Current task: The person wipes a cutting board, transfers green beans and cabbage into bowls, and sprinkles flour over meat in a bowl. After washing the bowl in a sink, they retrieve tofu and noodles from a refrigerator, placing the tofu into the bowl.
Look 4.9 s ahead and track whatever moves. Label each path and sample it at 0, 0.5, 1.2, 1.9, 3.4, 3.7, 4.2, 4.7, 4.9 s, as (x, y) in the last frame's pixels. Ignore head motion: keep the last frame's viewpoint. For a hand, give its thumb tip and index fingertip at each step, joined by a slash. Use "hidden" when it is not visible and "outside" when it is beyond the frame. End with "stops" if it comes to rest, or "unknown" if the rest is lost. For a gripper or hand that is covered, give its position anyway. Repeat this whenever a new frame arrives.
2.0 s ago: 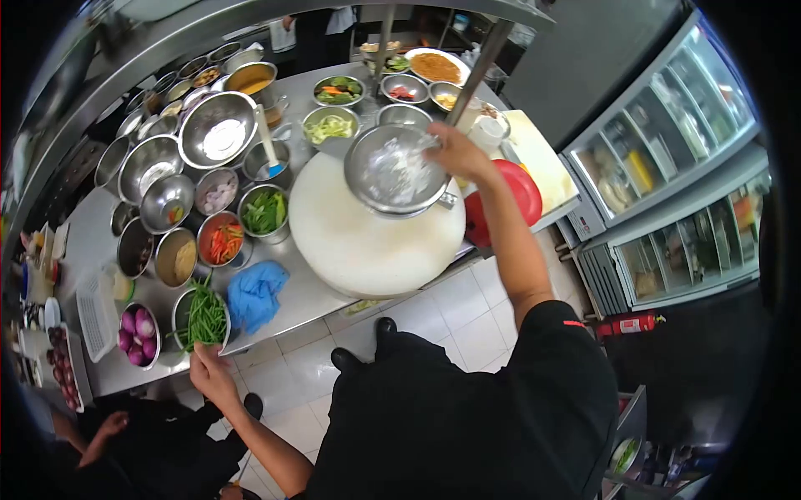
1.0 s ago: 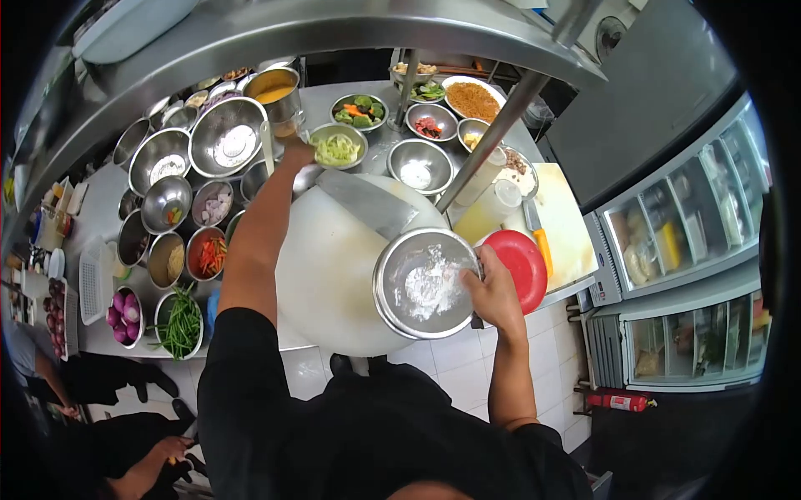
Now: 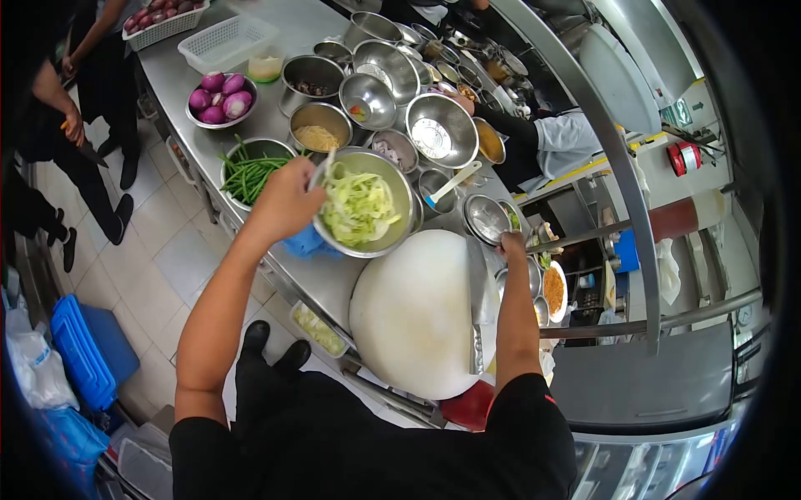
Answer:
steel bowl with flour: (487, 219) (479, 223) (479, 224) (511, 215) outside outside (481, 499) (512, 495) (508, 491)
steel bowl of sliced cabbage: (362, 203) (311, 230) (296, 245) (305, 238) (536, 431) (523, 405) (539, 409) stops
left hand: (321, 192)/(313, 185) (269, 225)/(267, 218) (259, 246)/(257, 239) (267, 228)/(267, 224) (553, 433)/(547, 433) (532, 415)/(527, 410) (558, 435)/(553, 436) (530, 477)/(519, 482) (460, 478)/(452, 482)
right hand: (502, 235)/(503, 232) (503, 235)/(505, 236) (501, 238)/(509, 232) (530, 233)/(530, 232) outside outside outside outside outside/(516, 499)

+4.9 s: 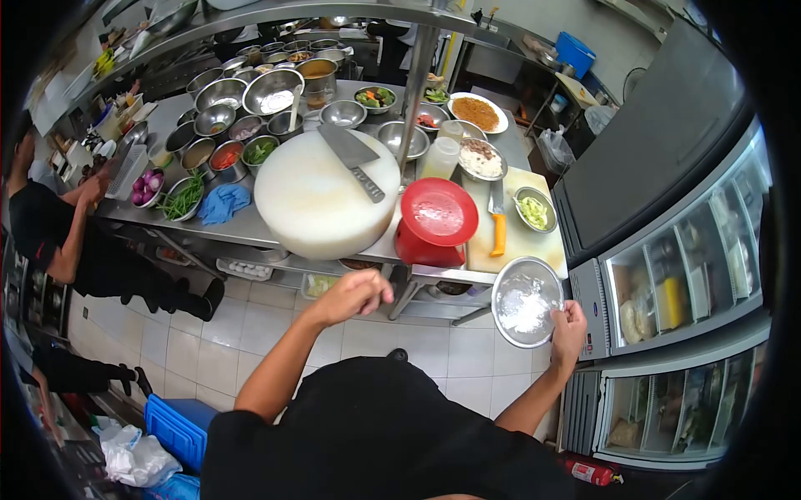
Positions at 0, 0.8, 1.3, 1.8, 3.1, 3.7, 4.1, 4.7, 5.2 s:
steel bowl with flour: (527, 301) (330, 199) (323, 186) stops
steel bowl of green beans: (183, 199) (183, 199) (183, 199) (183, 199) (183, 199) (183, 199) (165, 225) (184, 269) (287, 271)
white square dish: hidden hidden hidden hidden hidden hidden (199, 265) (211, 286) (319, 268)
left hand: (381, 286)/(385, 300) (235, 341)/(232, 331) (217, 314)/(223, 317) (215, 314)/(218, 313) (157, 237)/(161, 238) (165, 212)/(164, 216) (147, 238)/(144, 241) (156, 275)/(156, 280) (244, 252)/(238, 259)
right hand: (556, 313)/(557, 311) (354, 211)/(357, 214) (341, 196)/(338, 216) (209, 264)/(211, 273) (247, 225)/(245, 232) (224, 247)/(226, 254) (216, 275)/(218, 284) (222, 285)/(222, 293) (330, 289)/(321, 299)

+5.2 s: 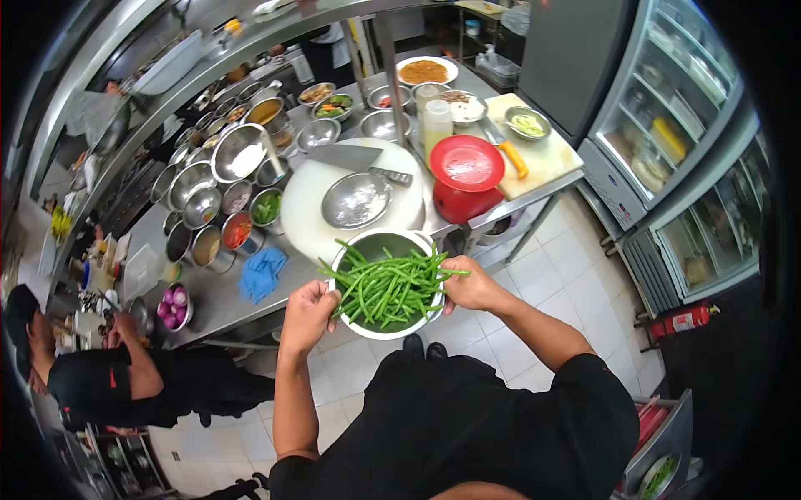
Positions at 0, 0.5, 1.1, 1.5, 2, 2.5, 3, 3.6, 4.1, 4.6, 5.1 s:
steel bowl of green beans: (388, 284) (491, 154) (481, 47) (474, 61) (479, 79) stops
white square dish: (429, 256) (505, 197) (529, 62) (491, 77) (493, 85) (493, 85) hidden hidden hidden hidden hidden
small steel bowl of tofu cubes: (431, 94) (431, 94) (431, 94) (431, 94) (431, 94) (431, 94) (431, 94) (431, 94) (430, 95) (427, 93) (412, 70)
left hand: (337, 293)/(334, 303) (444, 151)/(444, 163) (466, 48)/(468, 52) (463, 65)/(466, 68) (471, 81)/(471, 86) (469, 87)/(464, 88) (470, 53)/(463, 56) (507, 107)/(505, 109) (509, 126)/(485, 123) (406, 180)/(396, 185) (349, 204)/(346, 207)
right hand: (435, 275)/(430, 290) (535, 193)/(525, 202) (538, 76)/(536, 83) (494, 84)/(496, 90) (502, 70)/(499, 84) (485, 51)/(486, 57) (450, 68)/(448, 69) (447, 61)/(453, 63) (442, 84)/(440, 84) (434, 84)/(431, 80) (422, 59)/(422, 55)

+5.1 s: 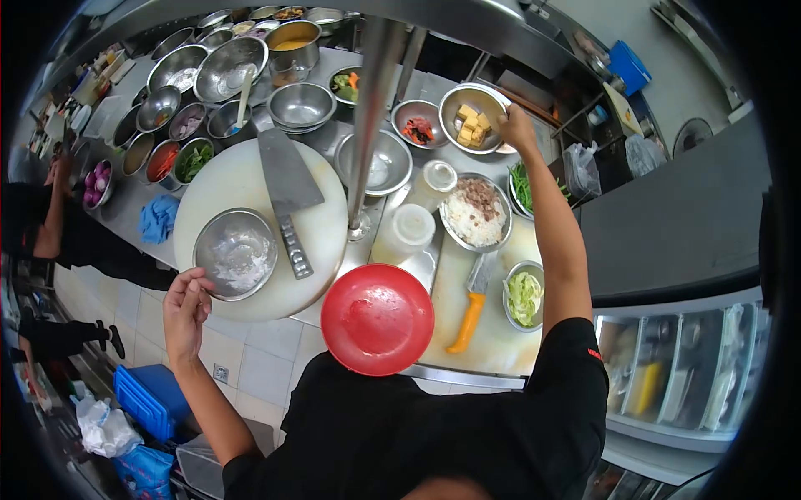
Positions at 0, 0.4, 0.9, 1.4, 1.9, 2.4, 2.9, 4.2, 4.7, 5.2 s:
small steel bowl of tofu cubes: (474, 119) (367, 89) (355, 74) stops
left hand: (194, 281)/(202, 271) (164, 285)/(171, 276) (151, 318)/(157, 310) (167, 334)/(166, 305) (321, 427)/(331, 386) (373, 439)/(373, 418) (336, 429)/(334, 410) (266, 414)/(270, 415) (252, 384)/(258, 377) (233, 374)/(232, 360)
right hand: (500, 116)/(506, 110) (398, 89)/(408, 94) (374, 80)/(379, 88) (391, 86)/(405, 83) (582, 279)/(586, 287) (548, 324)/(534, 328) (540, 308)/(529, 305) (241, 363)/(234, 370) (217, 319)/(231, 324) (209, 322)/(227, 327)

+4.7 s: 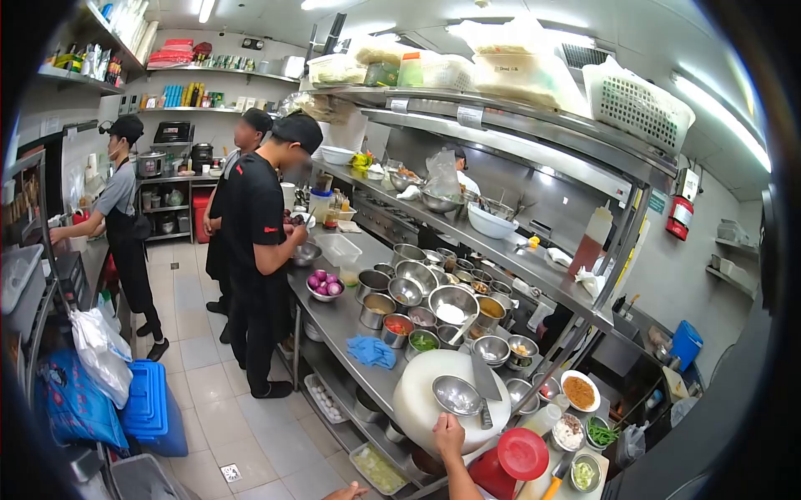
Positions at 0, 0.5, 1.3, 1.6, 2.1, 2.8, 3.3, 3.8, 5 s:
steel bowl with flour: (457, 395) (457, 395) (457, 395) (457, 395) (457, 395) (457, 395) (457, 395) (457, 395) (464, 492)
left hand: (359, 489)/(363, 488) (357, 471)/(354, 465) (315, 461)/(324, 453) (311, 458)/(321, 453) (316, 457)/(319, 453) (310, 458)/(309, 449) (305, 460)/(305, 447) (306, 457)/(306, 449) outside
right hand: (444, 415)/(440, 426) (428, 416)/(435, 427) (441, 415)/(437, 427) (440, 412)/(436, 425) (441, 411)/(438, 421) (441, 410)/(438, 421) (442, 410)/(439, 420) (454, 409)/(447, 421) outside

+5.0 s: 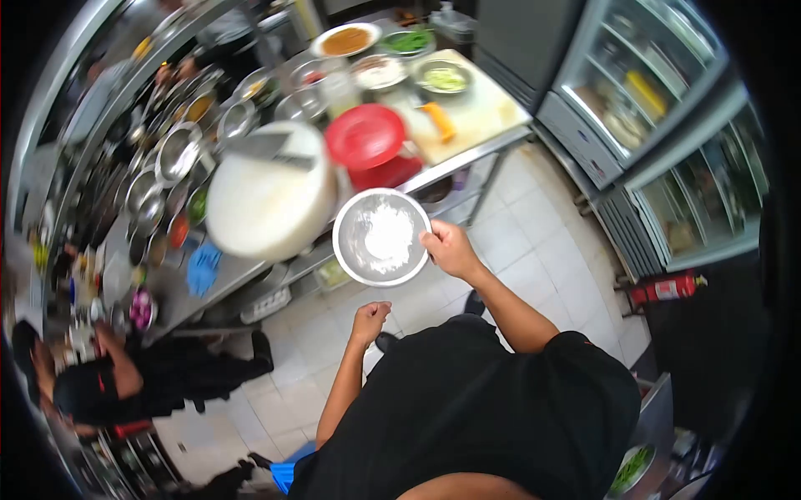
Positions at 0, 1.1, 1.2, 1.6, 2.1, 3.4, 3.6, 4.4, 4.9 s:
steel bowl with flour: (382, 236) (586, 95) (579, 83) (535, 55) (469, 20) outside outside outside outside
left hand: (388, 305)/(392, 307) (573, 124)/(572, 130) (569, 102)/(565, 105) (526, 59)/(524, 64) (464, 23)/(464, 25) outside outside outside outside
right hand: (424, 233)/(426, 242) (598, 109)/(596, 113) (592, 96)/(589, 99) (550, 58)/(550, 62) (491, 13)/(489, 14) outside outside outside outside

